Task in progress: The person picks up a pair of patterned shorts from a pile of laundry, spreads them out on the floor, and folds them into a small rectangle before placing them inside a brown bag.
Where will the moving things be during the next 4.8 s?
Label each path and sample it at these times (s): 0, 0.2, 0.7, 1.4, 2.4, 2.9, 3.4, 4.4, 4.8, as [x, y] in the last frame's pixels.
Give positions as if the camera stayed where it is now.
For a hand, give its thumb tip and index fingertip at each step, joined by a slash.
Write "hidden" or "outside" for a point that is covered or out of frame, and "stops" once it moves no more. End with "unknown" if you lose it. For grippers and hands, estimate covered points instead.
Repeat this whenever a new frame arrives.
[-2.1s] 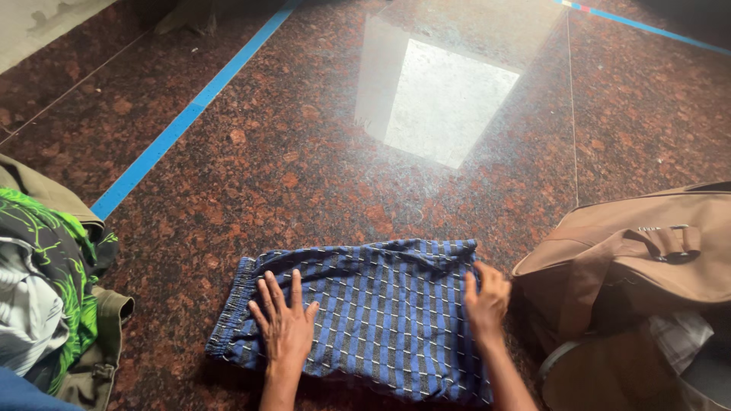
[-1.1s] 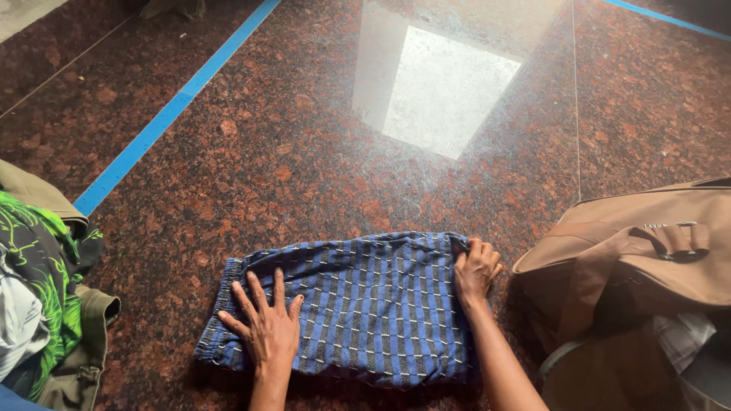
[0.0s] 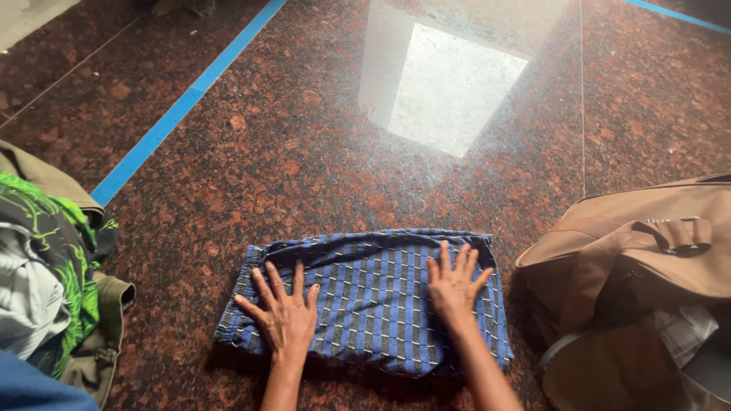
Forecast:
blue and black checked shorts: [365, 301] [365, 301] [365, 301] [365, 301] [365, 301] [359, 280] [363, 279] [357, 296] [357, 296]
left hand: [317, 283]/[299, 256] [372, 300]/[365, 271] [324, 254]/[315, 226] [324, 298]/[315, 267] [350, 300]/[338, 270] [353, 301]/[339, 271] [376, 302]/[364, 270] [293, 289]/[270, 261] [293, 309]/[261, 281]
right hand: [428, 263]/[443, 239] [389, 284]/[402, 258] [397, 287]/[413, 261] [398, 284]/[415, 257] [461, 300]/[469, 274] [488, 297]/[491, 292] [479, 281]/[471, 267] [423, 277]/[439, 252] [417, 274]/[430, 247]

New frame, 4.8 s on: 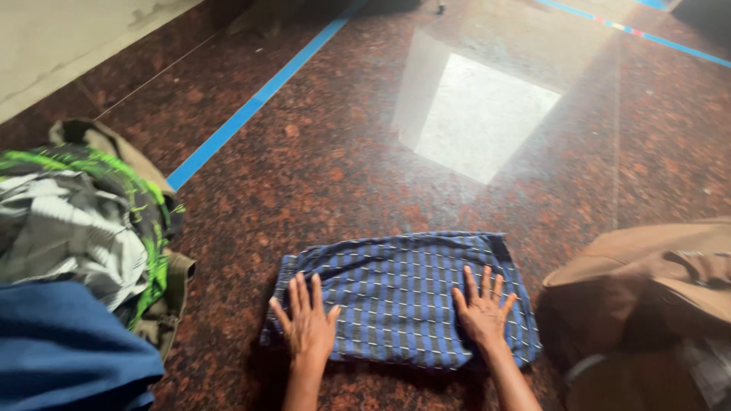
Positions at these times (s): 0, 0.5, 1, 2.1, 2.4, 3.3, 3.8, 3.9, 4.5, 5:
blue and black checked shorts: [400, 300] [400, 300] [400, 300] [402, 304] [411, 304] [379, 309] [379, 294] [379, 294] [359, 267] [360, 265]
left hand: [335, 308]/[310, 279] [325, 291]/[310, 264] [337, 289]/[309, 263] [344, 284]/[319, 265] [313, 291]/[282, 269] [309, 297]/[288, 279] [312, 291]/[287, 272] [315, 288]/[289, 266] [379, 296]/[382, 285] [429, 350]/[439, 325]
right hand: [454, 292]/[468, 268] [325, 285]/[323, 259] [435, 254]/[443, 231] [514, 288]/[519, 283] [506, 290]/[520, 264] [448, 302]/[440, 286] [407, 331]/[413, 299] [406, 326]/[414, 295] [429, 283]/[430, 270] [436, 244]/[438, 229]

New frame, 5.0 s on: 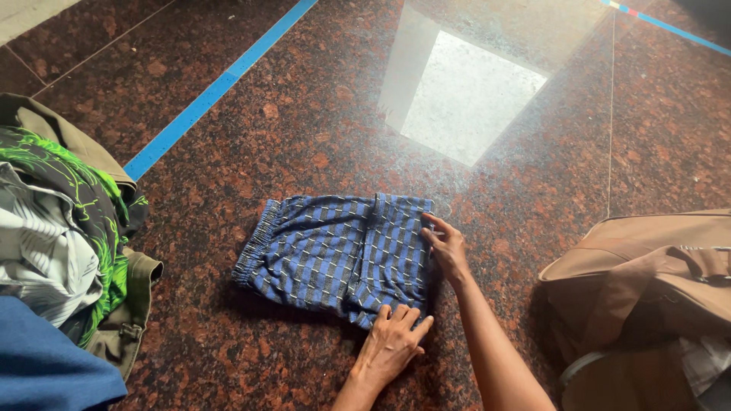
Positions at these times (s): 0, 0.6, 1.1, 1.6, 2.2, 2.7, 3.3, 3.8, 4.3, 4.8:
blue and black checked shorts: [343, 257] [350, 252] [351, 251] [350, 256] [350, 261] [350, 261] [350, 261] [360, 274] [364, 275] [380, 277]
left hand: [417, 344]/[427, 318] [405, 363]/[413, 358] [367, 296]/[362, 287] [350, 306]/[351, 284] [373, 305]/[356, 276] [373, 309]/[357, 277] [302, 283]/[279, 259] [296, 291]/[258, 267] [304, 277]/[280, 271] [389, 300]/[372, 265]
right hand: [423, 230]/[425, 214] [433, 233]/[434, 220] [379, 260]/[391, 237] [382, 265]/[401, 236] [372, 232]/[385, 205] [377, 264]/[394, 241] [391, 272]/[400, 245] unknown

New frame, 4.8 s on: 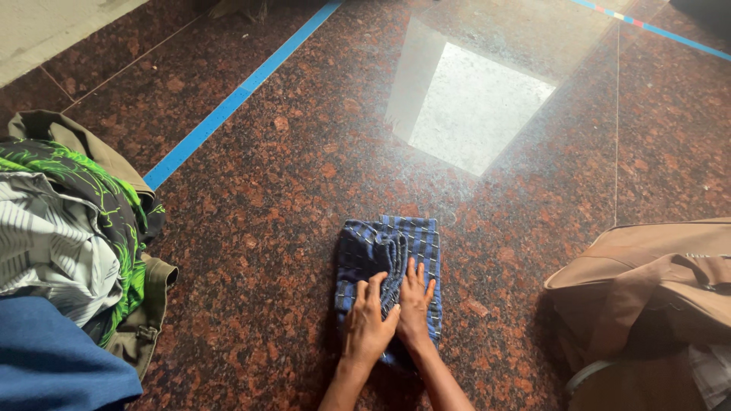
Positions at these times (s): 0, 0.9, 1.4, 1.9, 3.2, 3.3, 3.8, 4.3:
blue and black checked shorts: [386, 283] [409, 285] [408, 285] [407, 283] [427, 290] [430, 290] [422, 287] [415, 284]
left hand: [397, 307]/[379, 273] [399, 338]/[395, 311] [389, 333]/[393, 316] [358, 319]/[350, 303] [387, 312]/[369, 280] [396, 328]/[370, 271] [397, 338]/[354, 292] [402, 355]/[370, 330]
right hand: [395, 288]/[403, 265] [441, 283]/[456, 259] [397, 272]/[406, 248] [414, 231]/[413, 227] [436, 266]/[439, 254] [419, 280]/[435, 260] [408, 275]/[422, 248] [395, 287]/[411, 257]

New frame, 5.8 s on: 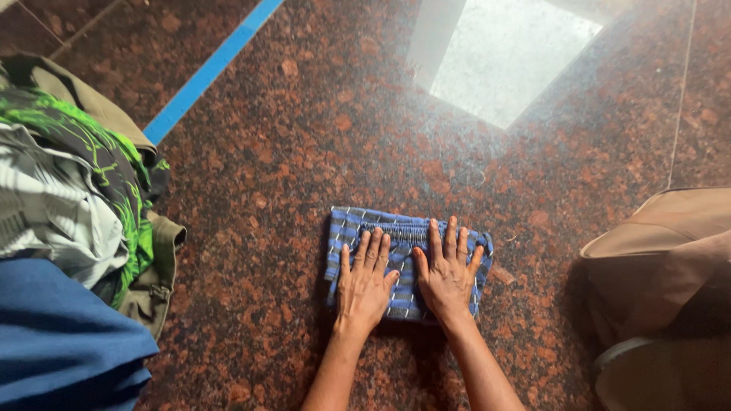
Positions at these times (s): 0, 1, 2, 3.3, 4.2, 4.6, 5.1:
blue and black checked shorts: [407, 265] [406, 268] [376, 229] [304, 223] stops
left hand: [398, 272]/[385, 235] [385, 283]/[378, 239] [316, 262]/[288, 237] [313, 245]/[263, 229] [322, 253]/[275, 234] [325, 260]/[288, 238] [329, 256]/[276, 237]
right hand: [417, 251]/[435, 222] [405, 243]/[412, 217] [374, 282]/[358, 260] [317, 217]/[314, 189] [244, 237]/[231, 226] [247, 245]/[231, 229] [306, 201]/[303, 173]

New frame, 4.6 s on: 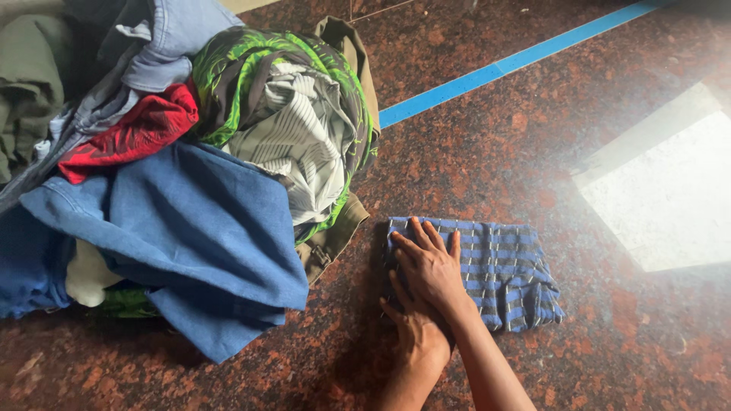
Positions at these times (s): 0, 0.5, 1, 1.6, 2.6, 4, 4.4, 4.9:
blue and black checked shorts: [474, 273] [474, 273] [474, 273] [480, 286] [564, 355] outside outside outside
left hand: [456, 315]/[435, 272] [466, 316]/[430, 266] [465, 314]/[433, 264] [463, 321]/[439, 268] outside outside outside/[618, 388] [512, 376]/[530, 347]
right hand: [402, 256]/[396, 234] [474, 254]/[487, 227] [551, 290]/[566, 275] [571, 332]/[572, 343] [645, 388]/[644, 382] outside outside outside

